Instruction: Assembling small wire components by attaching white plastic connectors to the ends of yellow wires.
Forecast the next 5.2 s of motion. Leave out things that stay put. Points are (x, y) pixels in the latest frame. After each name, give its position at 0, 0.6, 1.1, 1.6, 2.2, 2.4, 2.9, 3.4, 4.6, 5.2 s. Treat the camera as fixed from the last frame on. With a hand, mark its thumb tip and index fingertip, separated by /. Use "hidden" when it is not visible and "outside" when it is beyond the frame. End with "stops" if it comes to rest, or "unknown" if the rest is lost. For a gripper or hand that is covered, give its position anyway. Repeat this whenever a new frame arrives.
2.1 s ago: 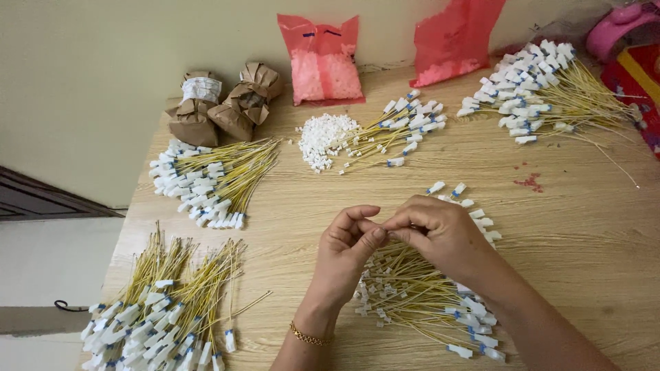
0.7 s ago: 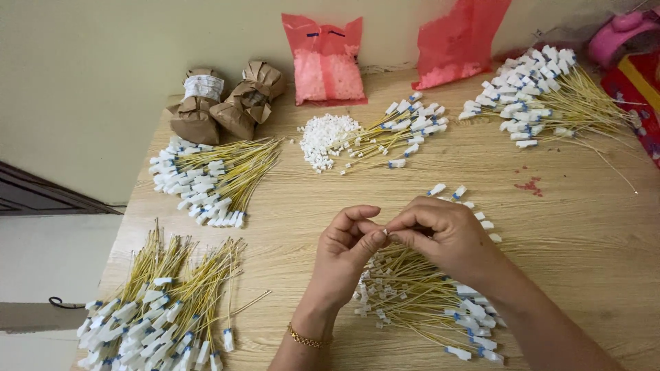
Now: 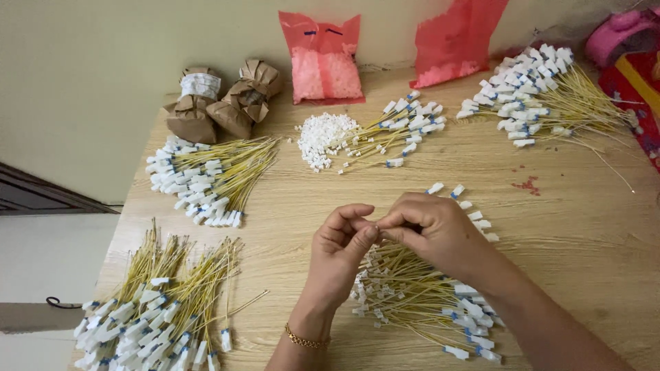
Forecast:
left hand: (375, 231)/(370, 208) (377, 233)/(369, 208) (372, 229)/(366, 205) (366, 223)/(359, 200) (370, 227)/(363, 205) (373, 230)/(366, 206) (367, 225)/(359, 200) (371, 224)/(359, 200) (366, 225)/(357, 205) (365, 226)/(358, 209)

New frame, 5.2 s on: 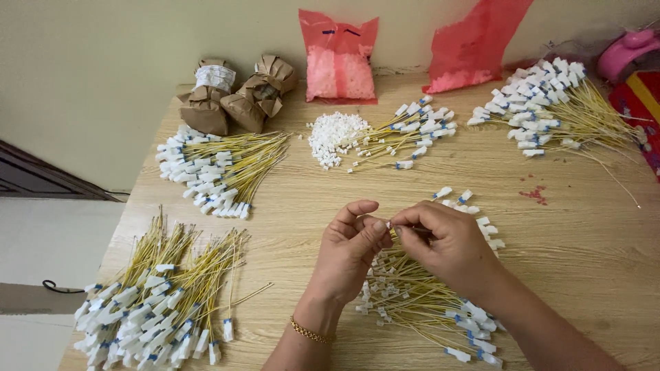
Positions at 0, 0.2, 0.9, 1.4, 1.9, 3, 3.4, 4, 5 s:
left hand: (380, 224)/(373, 207) (385, 225)/(376, 208) (384, 228)/(379, 208) (346, 178)/(344, 169) (361, 188)/(357, 185) (381, 220)/(372, 203) (385, 227)/(377, 209) stops
right hand: (403, 232)/(396, 227) (399, 232)/(396, 230) (401, 233)/(400, 232) (569, 219)/(567, 208) (552, 200)/(557, 200) (393, 226)/(388, 220) (392, 222)/(390, 220) (396, 225)/(391, 225) (398, 231)/(396, 229)

